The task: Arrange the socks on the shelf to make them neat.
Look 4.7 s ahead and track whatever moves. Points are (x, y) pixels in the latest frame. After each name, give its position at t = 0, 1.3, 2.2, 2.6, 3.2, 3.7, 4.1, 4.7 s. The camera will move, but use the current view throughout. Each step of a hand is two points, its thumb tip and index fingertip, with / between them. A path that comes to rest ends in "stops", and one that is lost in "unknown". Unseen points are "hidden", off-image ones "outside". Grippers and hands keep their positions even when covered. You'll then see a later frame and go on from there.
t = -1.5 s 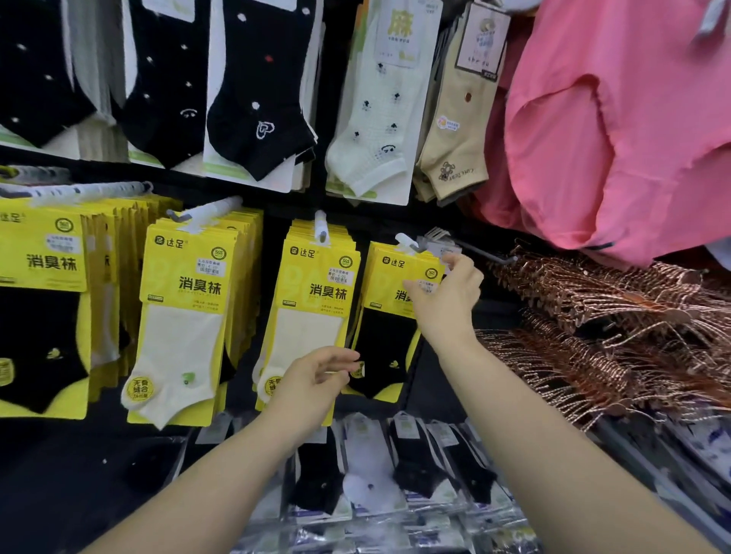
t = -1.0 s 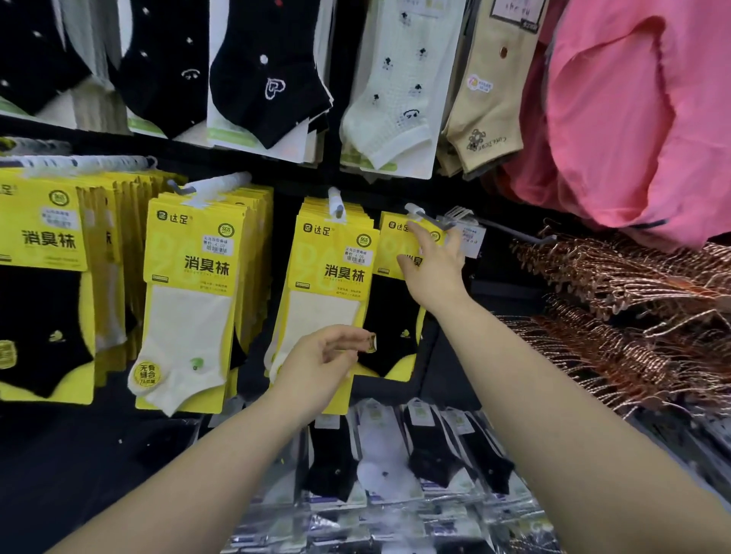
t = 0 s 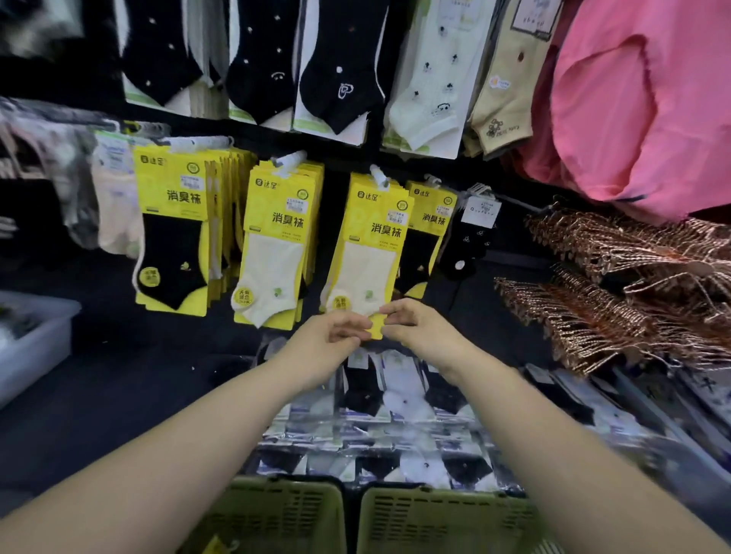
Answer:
grey socks on yellow card: hidden hidden hidden hidden hidden outside outside (147, 543)
left hand: (356, 339)/(375, 329) outside (27, 530)/(54, 521) outside/(10, 518) (77, 519)/(77, 498) outside (3, 523)/outside (22, 514)/(12, 498)
right hand: (379, 328)/(377, 314) outside (116, 553)/(153, 510) outside/(144, 542) (110, 486)/(115, 481) outside/(148, 510) outside/(133, 542) (174, 496)/(170, 488)

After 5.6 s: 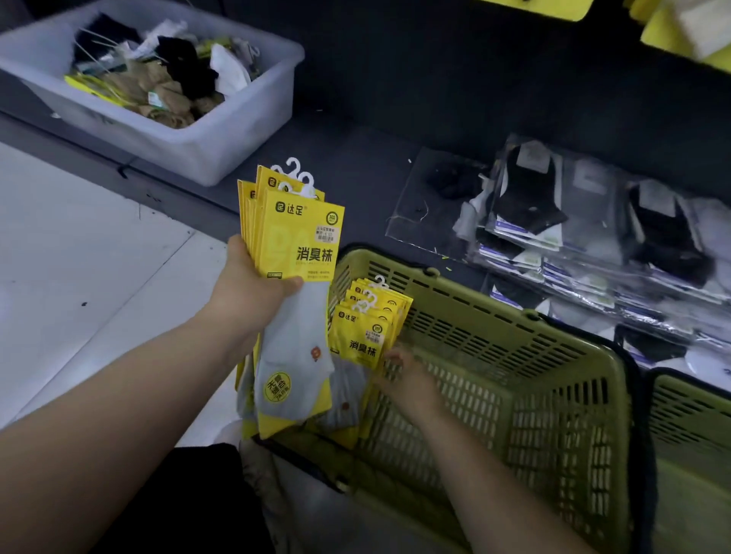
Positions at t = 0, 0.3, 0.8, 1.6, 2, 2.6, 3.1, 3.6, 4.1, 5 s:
grey socks on yellow card: (356, 366) (351, 368) (439, 351) hidden hidden hidden hidden hidden hidden hidden
grey socks on yellow card: (297, 311) (292, 316) (326, 313) hidden hidden hidden hidden hidden hidden hidden
left hand: (299, 277)/(271, 246) (297, 282)/(272, 250) (333, 277)/(307, 239) outside outside outside unknown
right hand: (370, 373)/(381, 354) (367, 349)/(385, 309) (471, 294)/(463, 298) unknown

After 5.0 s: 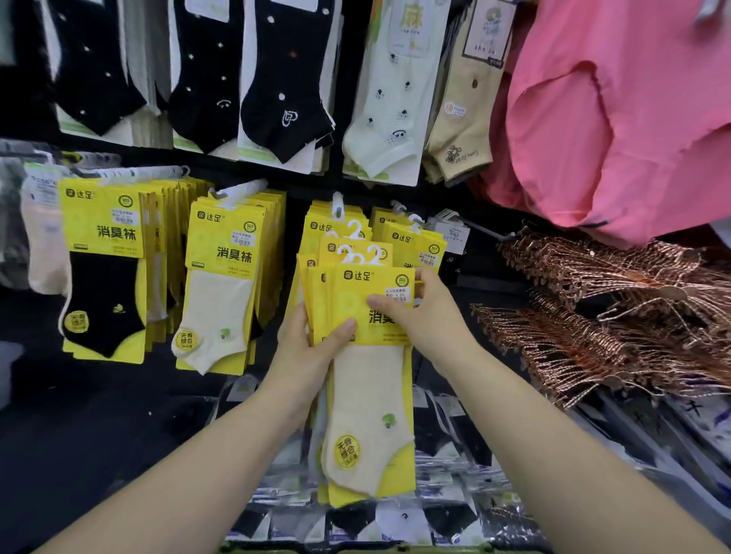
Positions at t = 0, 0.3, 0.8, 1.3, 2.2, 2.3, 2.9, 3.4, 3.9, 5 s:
cream socks on yellow card: (370, 379) (390, 374) (410, 314) (403, 287) (377, 289) (377, 289) hidden hidden hidden hidden
grey socks on yellow card: hidden (340, 381) (325, 371) (336, 372) (421, 308) (420, 306) (402, 289) (415, 254) (415, 254) hidden
grey socks on yellow card: hidden (316, 392) (281, 395) (290, 393) (315, 372) (313, 369) (338, 374) (385, 378) (379, 383) (412, 301)
grey socks on yellow card: hidden hidden hidden hidden hidden hidden hidden (336, 371) (326, 379) (320, 368)
left hand: (355, 321)/(339, 291) (336, 324)/(328, 299) (305, 313)/(295, 291) (313, 308)/(304, 287) (312, 312)/(305, 298) (312, 311)/(304, 294) (332, 311)/(324, 294) (334, 318)/(336, 297) (334, 322)/(336, 303) (314, 313)/(318, 297)
right hand: (367, 295)/(392, 275) (404, 283)/(414, 267) (432, 242)/(432, 241) (418, 264)/(422, 270) (446, 250)/(449, 243) (443, 250)/(444, 242) (394, 253)/(411, 259) (413, 286)/(416, 272) (389, 282)/(389, 282) (431, 225)/(427, 223)

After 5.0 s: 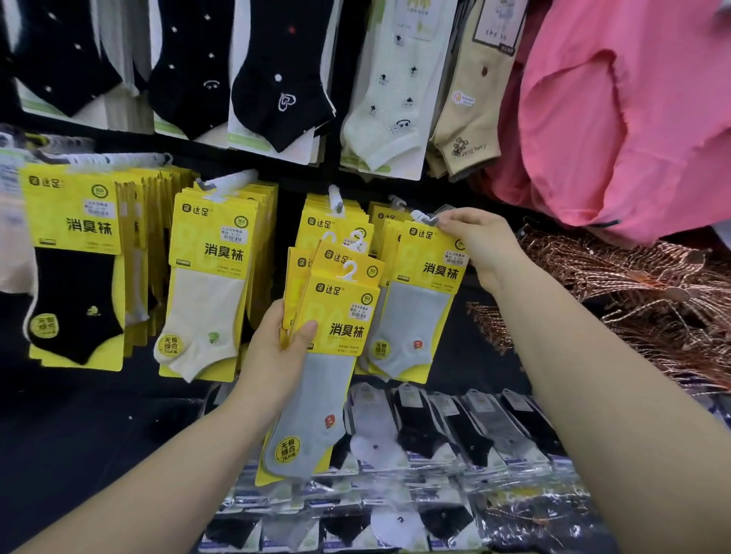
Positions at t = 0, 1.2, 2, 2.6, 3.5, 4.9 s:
pale pink socks on yellow card: hidden hidden hidden hidden (287, 276) (341, 345)
grey socks on yellow card: (417, 303) (407, 306) (395, 268) (415, 233) hidden hidden
grey socks on yellow card: (320, 377) (315, 375) (331, 351) (365, 374) (392, 298) hidden
black socks on yellow card: hidden hidden hidden hidden (317, 338) (401, 287)
left hand: (313, 317)/(317, 300) (310, 314)/(313, 296) (323, 296)/(327, 280) (358, 305)/(347, 282) (292, 298)/(303, 291) (326, 303)/(342, 294)
right hand: (438, 222)/(434, 220) (425, 217)/(423, 214) (400, 259)/(388, 235) (388, 274)/(400, 269) (424, 227)/(421, 230) (435, 235)/(442, 233)

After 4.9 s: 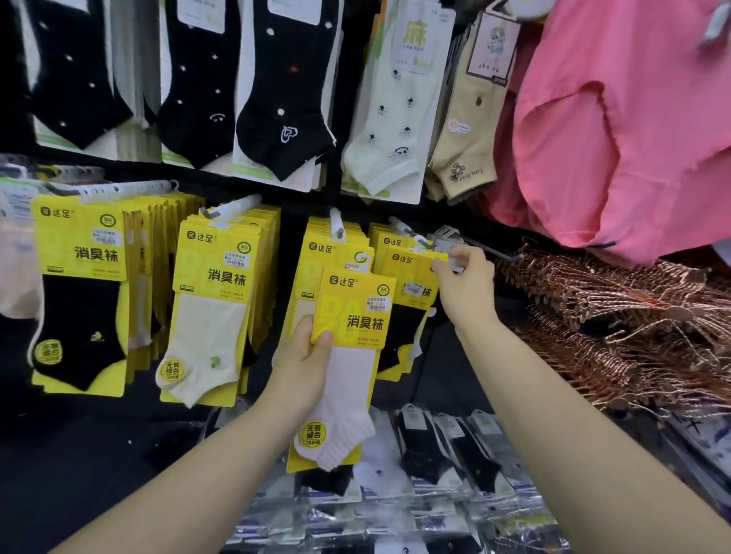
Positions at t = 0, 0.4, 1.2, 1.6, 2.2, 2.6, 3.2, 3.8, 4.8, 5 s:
pale pink socks on yellow card: (343, 368) (413, 352) (399, 306) stops
black socks on yellow card: (402, 308) (395, 276) hidden hidden hidden hidden hidden hidden hidden hidden
left hand: (327, 326)/(342, 318) (373, 345)/(372, 319) (355, 349)/(370, 334) (349, 341)/(363, 324) outside/(192, 547) outside outside outside outside/(162, 533) outside/(235, 503)
right hand: (435, 257)/(441, 255) (448, 273)/(447, 268) (412, 278)/(403, 260) (395, 286)/(395, 259) (275, 483)/(270, 475) outside outside outside (183, 538)/(229, 496) (280, 523)/(301, 500)

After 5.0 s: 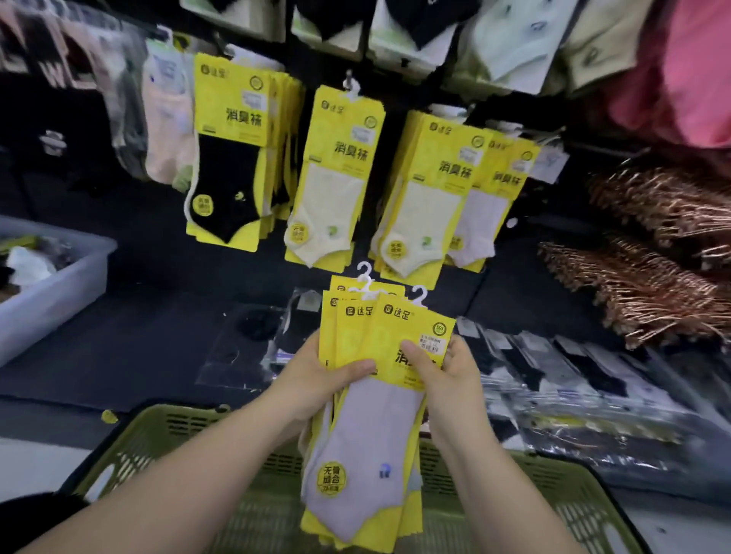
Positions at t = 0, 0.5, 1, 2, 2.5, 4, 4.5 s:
lavender socks on yellow card: (375, 420) (531, 299) (504, 222) (521, 160) (521, 160) hidden hidden
grey socks on yellow card: (346, 334) (427, 286) (431, 269) (453, 298) (501, 246) hidden hidden
black socks on yellow card: hidden hidden hidden hidden (421, 273) (498, 224) (515, 173)
white socks on yellow card: hidden hidden hidden hidden hidden (419, 275) (439, 277)
white socks on yellow card: hidden hidden hidden hidden hidden (396, 206) (412, 202)
left hand: (376, 365)/(362, 330) (430, 225)/(410, 204) (432, 224)/(420, 207) (446, 238)/(425, 218) (415, 228)/(409, 211) (420, 213)/(417, 203) (444, 211)/(434, 199)
right hand: (401, 346)/(414, 335) (566, 222)/(555, 216) (522, 160)/(516, 161) (485, 208)/(486, 200) (548, 157)/(545, 157) (527, 144)/(518, 150) (457, 186)/(470, 193)

